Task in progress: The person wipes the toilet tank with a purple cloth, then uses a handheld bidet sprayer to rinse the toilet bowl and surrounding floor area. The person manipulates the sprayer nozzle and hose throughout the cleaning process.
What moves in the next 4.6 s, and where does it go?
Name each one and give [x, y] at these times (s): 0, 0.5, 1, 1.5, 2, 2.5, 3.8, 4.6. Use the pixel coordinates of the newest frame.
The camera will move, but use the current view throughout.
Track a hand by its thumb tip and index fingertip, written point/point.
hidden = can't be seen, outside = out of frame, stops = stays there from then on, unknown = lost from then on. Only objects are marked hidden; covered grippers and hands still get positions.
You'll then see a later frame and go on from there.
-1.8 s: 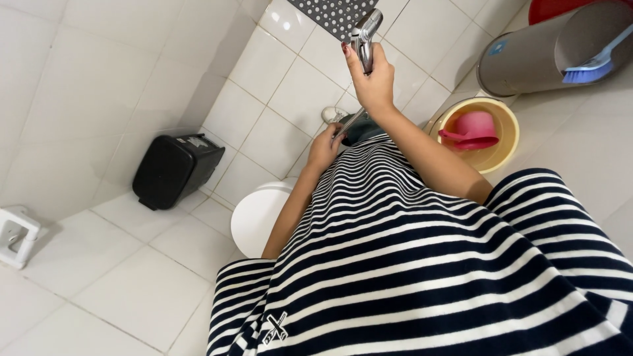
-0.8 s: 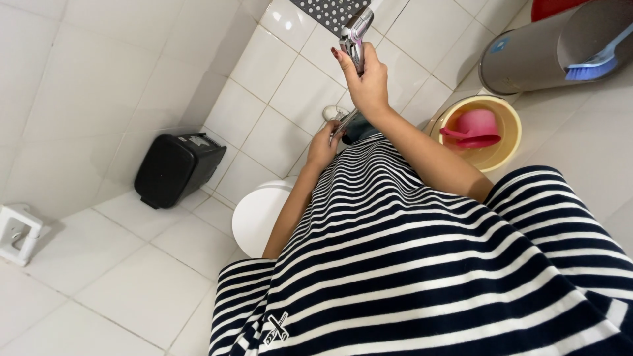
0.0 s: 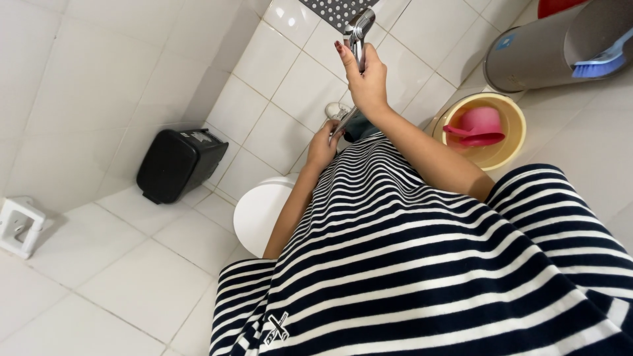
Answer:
chrome bidet sprayer: [357, 36] [370, 34] [383, 28] [385, 31] [351, 59] [351, 63] [336, 64] [335, 57]
flexible metal hose: [344, 122] [347, 121] [354, 117] [355, 120] [348, 137] [351, 139] [359, 133] [361, 126]
left hand: [340, 131]/[338, 122] [341, 132]/[340, 124] [347, 130]/[347, 121] [349, 132]/[349, 124] [346, 142]/[345, 133] [350, 143]/[350, 134] [361, 133]/[360, 124] [369, 126]/[368, 117]
right hand: [342, 48]/[354, 67] [354, 43]/[359, 58] [367, 40]/[371, 51] [370, 41]/[371, 50] [342, 74]/[348, 78] [340, 79]/[353, 76] [328, 81]/[347, 64] [326, 80]/[346, 53]

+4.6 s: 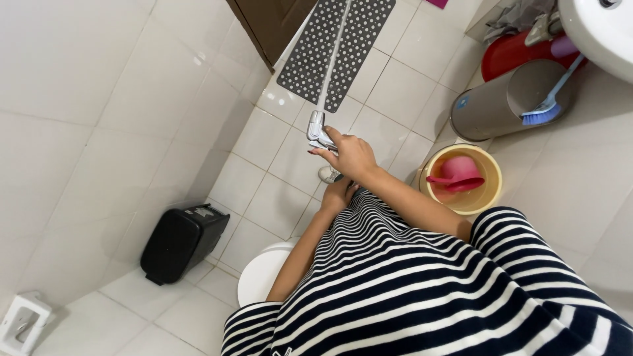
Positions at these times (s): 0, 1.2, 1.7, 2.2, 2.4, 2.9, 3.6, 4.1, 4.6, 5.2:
chrome bidet sprayer: [318, 134] [327, 125] [331, 125] [330, 128] [329, 129] [321, 132] [341, 114] [353, 107] [361, 109] [361, 111]
right hand: [313, 153]/[327, 130] [320, 144]/[335, 120] [324, 145]/[339, 121] [323, 147]/[338, 123] [323, 147]/[337, 123] [316, 152]/[329, 127] [329, 131]/[347, 112] [340, 123]/[357, 107] [347, 121]/[362, 109] [349, 122]/[356, 115]

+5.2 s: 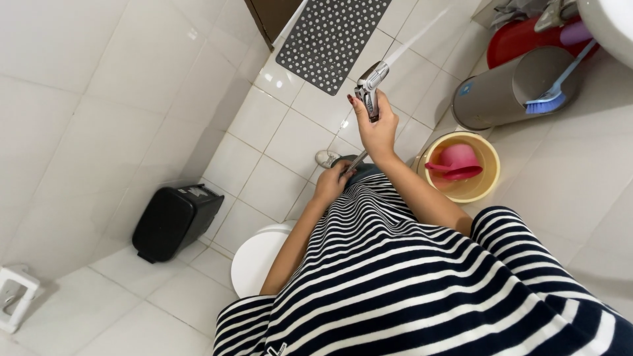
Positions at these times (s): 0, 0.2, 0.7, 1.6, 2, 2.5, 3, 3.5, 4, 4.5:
chrome bidet sprayer: [368, 88] [367, 88] [367, 88] [366, 93] [360, 97] [365, 98] [367, 94] [371, 112] [372, 112] [366, 104]
flexible metal hose: [355, 162] [354, 162] [353, 163] [352, 166] [347, 169] [349, 172] [350, 170] [355, 179] [354, 177] [353, 172]
left hand: [351, 173]/[351, 164] [350, 173]/[350, 165] [348, 174]/[347, 166] [346, 179]/[345, 170] [343, 181]/[342, 172] [343, 183]/[343, 175] [346, 181]/[346, 173] [346, 190]/[348, 181] [345, 191]/[345, 182] [343, 183]/[344, 177]
right hand: [355, 99]/[362, 93] [354, 98]/[360, 93] [355, 97]/[360, 97] [353, 99]/[355, 109] [348, 103]/[351, 116] [353, 102]/[355, 115] [356, 100]/[358, 114] [361, 112]/[365, 129] [361, 112]/[365, 129] [355, 108]/[363, 120]

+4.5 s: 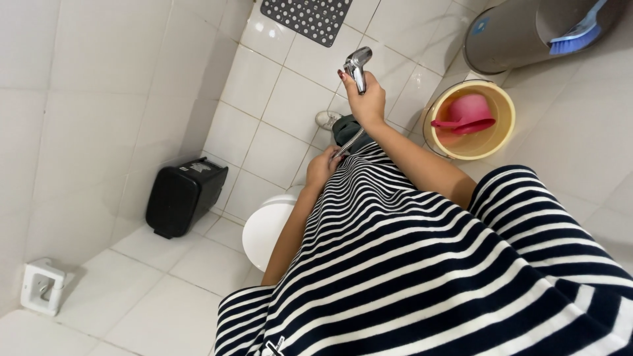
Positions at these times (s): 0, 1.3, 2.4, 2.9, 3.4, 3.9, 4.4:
chrome bidet sprayer: [356, 68] [294, 120] [278, 240] [281, 255] [285, 237] [298, 208] [300, 176]
flexible metal hose: [349, 143] [331, 160] hidden hidden hidden hidden hidden
left hand: [339, 157]/[340, 150] [336, 160]/[334, 152] [313, 201]/[306, 191] [326, 199]/[319, 189] [331, 189]/[325, 182] [341, 170]/[336, 163] [354, 183]/[354, 177]
right hand: [344, 75]/[354, 88] [292, 144]/[307, 130] [290, 249]/[292, 232] [294, 264]/[296, 247] [296, 248]/[297, 233] [307, 218]/[314, 207] [304, 192]/[313, 181]

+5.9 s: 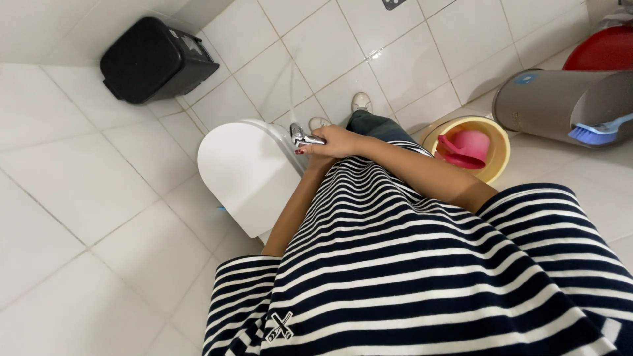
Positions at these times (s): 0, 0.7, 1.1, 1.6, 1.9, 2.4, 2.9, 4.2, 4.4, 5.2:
chrome bidet sprayer: [303, 138] [333, 107] [357, 92] [368, 83] [340, 91] [311, 125] [324, 111] [394, 64] [391, 66] [311, 84]
flexible metal hose: hidden hidden [351, 147] [348, 144] [341, 145] [343, 149] [345, 153] [357, 132] [354, 132] [319, 137]
left hand: [344, 144]/[343, 136] [347, 157]/[351, 147] [352, 155]/[355, 144] [346, 150]/[351, 139] [340, 151]/[343, 140] [339, 147]/[335, 138] [340, 156]/[345, 148] [353, 137]/[356, 128] [352, 136]/[353, 127] [321, 138]/[321, 132]
right hand: [304, 151]/[319, 149] [325, 120]/[339, 125] [344, 103]/[357, 114] [354, 90]/[359, 107] [333, 103]/[336, 113] [311, 136]/[318, 141] [321, 123]/[328, 133] [377, 71]/[384, 82] [375, 73]/[383, 85] [302, 107]/[312, 108]

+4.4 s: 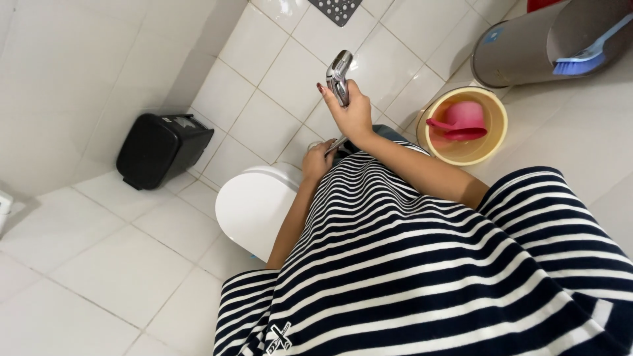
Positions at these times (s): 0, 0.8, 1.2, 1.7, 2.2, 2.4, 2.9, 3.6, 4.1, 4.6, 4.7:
chrome bidet sprayer: [337, 77] [271, 120] [235, 161] [215, 207] [261, 179] [266, 160] [227, 164] [237, 133] [236, 164] [275, 136] [278, 132]
flexible metal hose: [336, 144] [309, 160] hidden hidden hidden [306, 164] [285, 116] [268, 76] [267, 98] [272, 88] [276, 88]
left hand: [335, 149]/[335, 140] [310, 161]/[309, 154] [298, 168]/[296, 162] [282, 157]/[281, 151] [282, 147]/[276, 134] [295, 134]/[284, 125] [252, 88]/[251, 94] [233, 62]/[237, 70] [224, 87]/[230, 90] [230, 69]/[237, 73] [233, 67]/[239, 72]
right hand: [325, 89]/[337, 95] [270, 141]/[281, 139] [242, 183]/[254, 170] [229, 219]/[231, 202] [266, 169]/[265, 162] [265, 149]/[268, 145] [219, 159]/[224, 144] [224, 139]/[229, 113] [224, 177]/[225, 150] [267, 154]/[261, 124] [270, 152]/[264, 121]

